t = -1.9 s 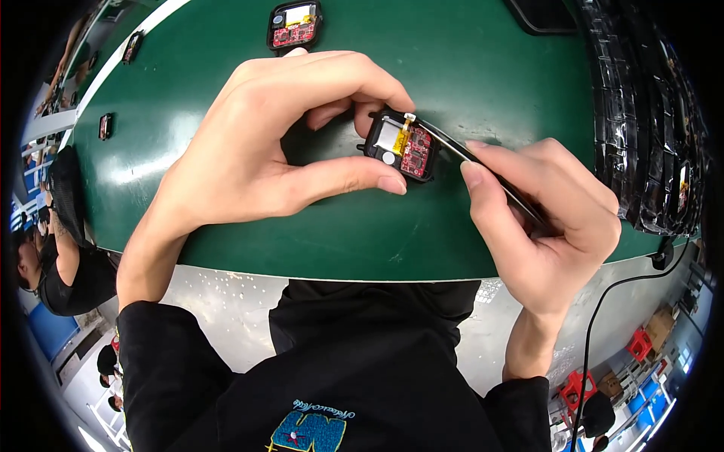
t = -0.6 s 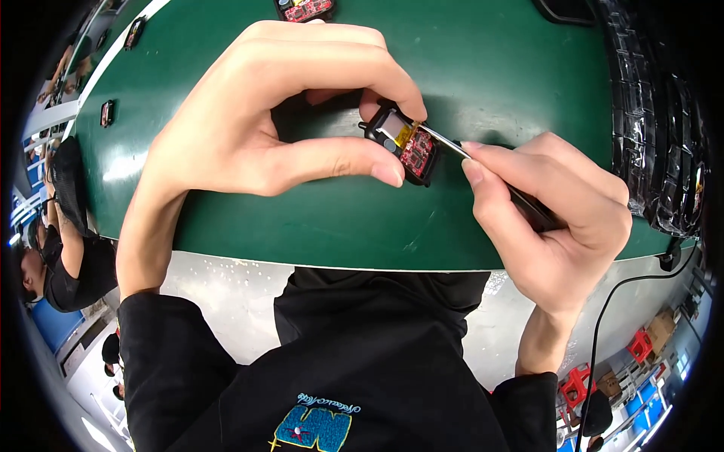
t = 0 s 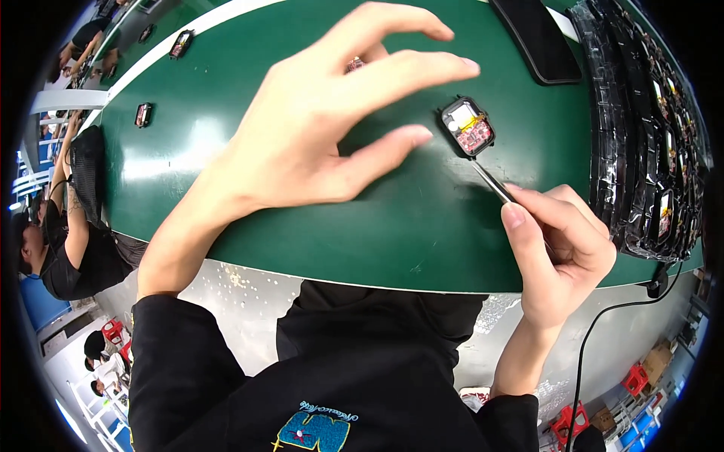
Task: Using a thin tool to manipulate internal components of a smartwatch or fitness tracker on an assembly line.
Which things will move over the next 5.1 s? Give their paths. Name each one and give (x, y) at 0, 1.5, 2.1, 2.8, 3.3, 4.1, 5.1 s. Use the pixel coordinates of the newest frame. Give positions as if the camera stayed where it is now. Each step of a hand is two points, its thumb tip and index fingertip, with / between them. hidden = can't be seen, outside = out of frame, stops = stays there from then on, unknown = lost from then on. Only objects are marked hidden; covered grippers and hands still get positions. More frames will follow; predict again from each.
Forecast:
metal tweezers: (505, 197) (471, 195) (467, 201) (489, 192) (488, 191) (494, 187) (447, 193)
open black smartwatch case with red circuit board: (355, 64) (410, 173) (411, 174) (412, 170) (450, 111) stops
open black smartwatch case with red circuit board: hidden hidden hidden hidden outside (380, 146) (387, 176)
left hand: (395, 132)/(460, 73) (381, 206)/(422, 143) (380, 209)/(422, 143) (389, 196)/(424, 141) outside (358, 178)/(399, 105) (358, 214)/(392, 144)
right hand: (504, 208)/(511, 184) (473, 195)/(471, 177) (465, 198)/(463, 178) (486, 197)/(488, 172) (483, 193)/(487, 173) (488, 194)/(494, 173) (447, 189)/(441, 175)

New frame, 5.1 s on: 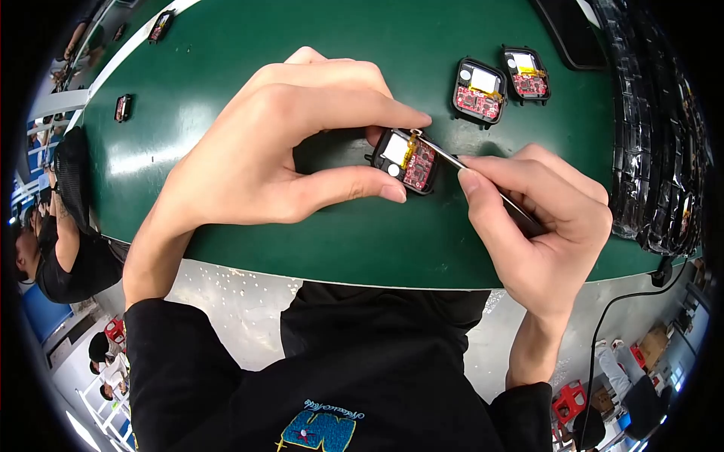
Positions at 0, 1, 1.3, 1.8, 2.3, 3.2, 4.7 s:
metal tweezers: (475, 181) (471, 182) (470, 181) (466, 184) (469, 184) (494, 180) (494, 171)
open black smartwatch case with red circuit board: (406, 160) (398, 163) (398, 161) (397, 163) (396, 163) (393, 162) (496, 12)
left hand: (374, 204)/(413, 124) (360, 212)/(397, 130) stops
right hand: (474, 177)/(469, 161) (469, 184)/(466, 162) (466, 185)/(462, 163) (465, 187)/(461, 165) (467, 185)/(464, 163) (491, 181)/(491, 160) (487, 170)/(494, 149)

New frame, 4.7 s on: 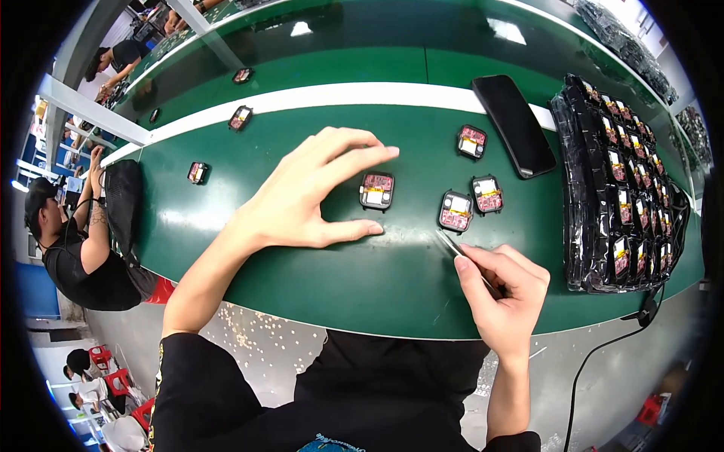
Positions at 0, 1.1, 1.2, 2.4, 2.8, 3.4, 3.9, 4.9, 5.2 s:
metal tweezers: (466, 260) (452, 272) (451, 272) (447, 273) (449, 277) (472, 267) (466, 262) (462, 273) (449, 270)
open black smartwatch case with red circuit board: (377, 190) (406, 261) (406, 259) (401, 260) (402, 263) (398, 213) (414, 122) stops
open black smartwatch case with red circuit board: (242, 76) (242, 76) (242, 76) (242, 76) (242, 76) (242, 76) (310, 62) (397, 241) (403, 256)
left hand: (367, 227)/(393, 154) (387, 292)/(410, 238) (387, 293)/(410, 237) (378, 294)/(404, 238) (382, 294)/(404, 246) (395, 237)/(406, 197) (320, 74)/(306, 61) (385, 267)/(409, 221) (386, 286)/(413, 237)
right hand: (462, 260)/(466, 246) (450, 272)/(446, 263) (449, 271)/(446, 262) (446, 275)/(442, 262) (449, 280)/(444, 266) (470, 268)/(470, 258) (465, 261)/(468, 253) (456, 274)/(459, 260) (446, 271)/(448, 261)

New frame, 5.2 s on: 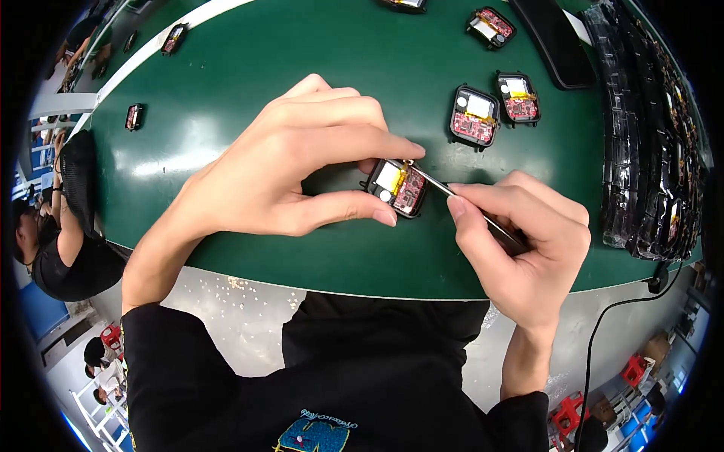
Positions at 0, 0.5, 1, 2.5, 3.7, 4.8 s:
metal tweezers: (464, 205) (464, 204) (465, 205) (458, 212) (492, 203) (495, 200)
open black smartwatch case with red circuit board: (397, 186) (402, 188) (404, 183) (393, 194) (393, 27) (393, 27)
open black smartwatch case with red circuit board: (129, 41) (129, 41) (129, 41) (129, 41) (129, 41) (347, 111)
left hand: (374, 227)/(410, 155) (370, 230)/(403, 150) (377, 225)/(395, 149) (361, 234)/(381, 159) (354, 89)/(386, 12) (359, 140)/(373, 75)
right hand: (458, 205)/(462, 191) (458, 204)/(457, 186) (462, 202)/(461, 177) (455, 212)/(448, 192) (481, 199)/(487, 181) (487, 200)/(492, 182)

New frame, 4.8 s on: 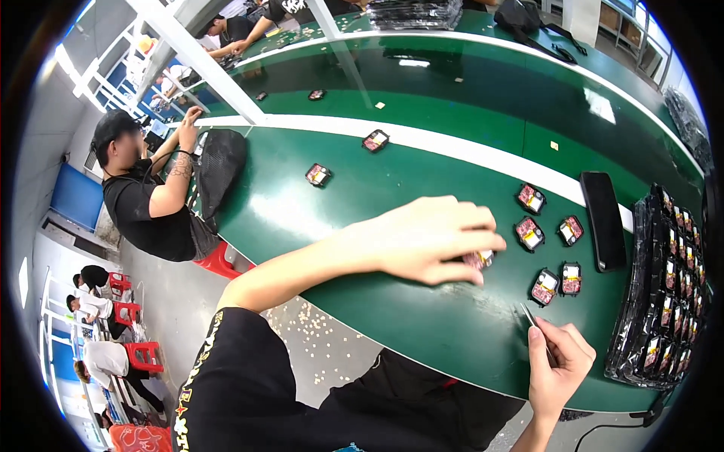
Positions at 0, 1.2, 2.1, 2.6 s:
metal tweezers: (537, 330) (518, 334) stops
open black smartwatch case with red circuit board: (478, 258) (483, 316) stops
left hand: (475, 275)/(495, 239) (457, 340)/(492, 298) (459, 338)/(489, 291) (449, 338)/(483, 290)
right hand: (533, 330)/(539, 318) (517, 337)/(518, 325) (517, 332)/(522, 315) (515, 335)/(517, 321)

